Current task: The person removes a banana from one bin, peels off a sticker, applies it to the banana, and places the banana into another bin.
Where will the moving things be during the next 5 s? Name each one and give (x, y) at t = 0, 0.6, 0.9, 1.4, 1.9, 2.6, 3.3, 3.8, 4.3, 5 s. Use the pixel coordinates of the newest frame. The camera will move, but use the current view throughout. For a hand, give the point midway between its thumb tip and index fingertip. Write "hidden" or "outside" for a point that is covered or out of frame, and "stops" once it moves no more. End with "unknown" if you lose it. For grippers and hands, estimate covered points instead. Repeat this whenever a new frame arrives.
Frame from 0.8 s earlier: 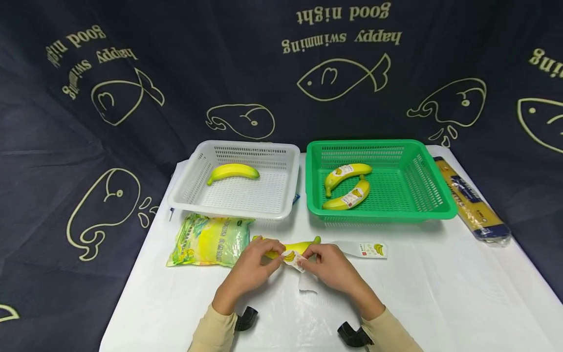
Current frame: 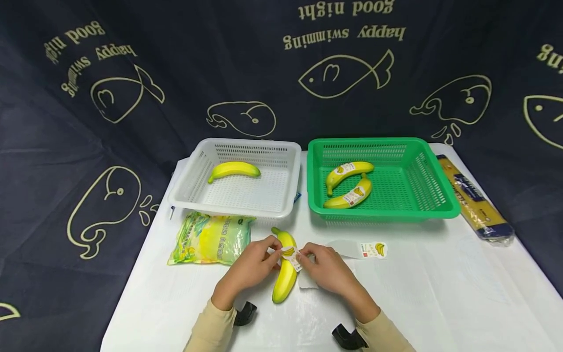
left hand: (283, 254) (285, 243) (288, 245) (285, 239) (282, 248) (281, 248) (280, 248) (285, 247) (288, 254) (286, 257)
right hand: (298, 260) (297, 263) (295, 256) (295, 248) (296, 248) (298, 249) (296, 248) (300, 245) (294, 249) (294, 259)

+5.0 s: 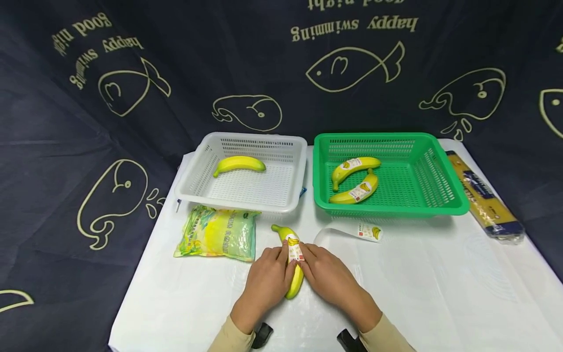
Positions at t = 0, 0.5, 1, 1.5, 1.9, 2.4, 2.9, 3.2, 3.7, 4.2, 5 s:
yellow banana: (296, 261) (296, 261) (297, 260) (296, 259) (296, 259) (304, 258) (306, 264) (306, 267) (306, 268) (307, 270) (361, 269)
banana label sticker: (295, 249) (294, 249) (295, 248) (296, 251) (297, 252) (304, 252) (307, 254) (307, 256) (307, 256) (307, 257) (357, 255)
left hand: (291, 252) (292, 252) (294, 251) (294, 254) (296, 258) (304, 262) (296, 256) (300, 233) (322, 202) stops
right hand: (299, 254) (301, 267) (303, 265) (302, 266) (306, 260) (306, 251) (307, 251) (308, 252) (307, 252) (308, 253) (358, 250)

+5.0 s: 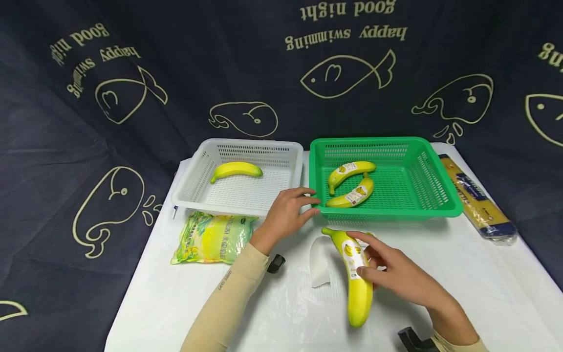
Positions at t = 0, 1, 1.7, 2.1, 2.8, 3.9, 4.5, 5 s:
yellow banana: (357, 272) (394, 168) (392, 168) (400, 178) (395, 181) stops
banana label sticker: (354, 258) (391, 155) (390, 159) (396, 170) (395, 172) hidden (398, 176) (398, 176)
right hand: (354, 252) (396, 149) (394, 161) (402, 171) (398, 175) (375, 160) (362, 193) (355, 214)

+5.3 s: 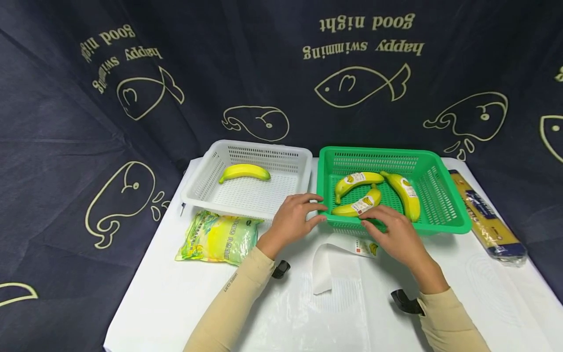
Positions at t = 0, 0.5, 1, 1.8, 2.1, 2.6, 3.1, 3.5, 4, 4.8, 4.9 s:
left hand: (328, 215) (321, 211) (288, 208) (254, 205) (251, 212) (254, 213) (257, 212) (259, 213) (258, 214) (257, 227) (257, 228)
right hand: (363, 223) (363, 223) (363, 223) (363, 222) (363, 222) (363, 222) (351, 212) (316, 185) (282, 162) (259, 171) (256, 177)

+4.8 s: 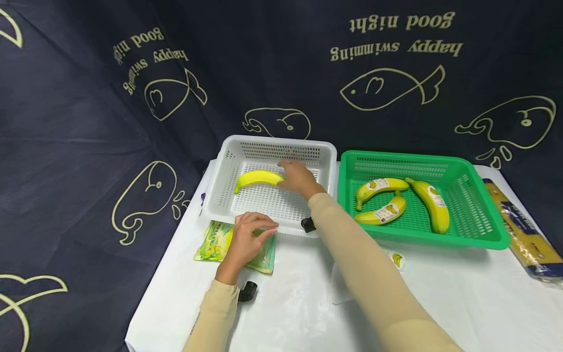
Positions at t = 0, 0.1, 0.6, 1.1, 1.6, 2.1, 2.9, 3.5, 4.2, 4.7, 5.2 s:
yellow banana: (259, 177) (258, 181) (260, 187) (266, 184) (283, 168) (305, 162) (324, 189) (333, 230) (324, 242) (315, 241) (314, 243)
white sticker backing strip: (339, 271) (339, 271) (339, 271) (339, 271) (339, 271) (339, 271) (339, 271) (339, 271) (339, 271) (360, 261) (360, 263)
left hand: (278, 231) (277, 232) (277, 232) (279, 228) (280, 218) (281, 214) (281, 212) (290, 219) (307, 246) (301, 245) (301, 247)
right hand: (279, 174) (276, 180) (279, 185) (285, 181) (302, 169) (326, 167) (350, 198) (354, 229) (355, 251) (374, 256) (381, 262)

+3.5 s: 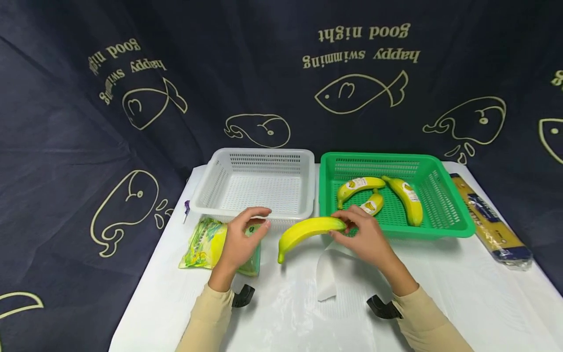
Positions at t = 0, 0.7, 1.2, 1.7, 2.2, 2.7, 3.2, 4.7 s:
yellow banana: (311, 227) (303, 239) (296, 240) stops
banana label sticker: hidden hidden (365, 254) (368, 257) (368, 257) (368, 266) (349, 274) (330, 265)
white sticker backing strip: (327, 257) (327, 257) (330, 253) (331, 255) (329, 258) (330, 266) (319, 278) (318, 285)
left hand: (270, 219) (288, 245) (283, 245) (284, 247) (285, 247) (293, 244) (328, 270) (320, 270)
right hand: (332, 226) (334, 247) (353, 252) (360, 256) (362, 259) (359, 265) (339, 273) (335, 266)

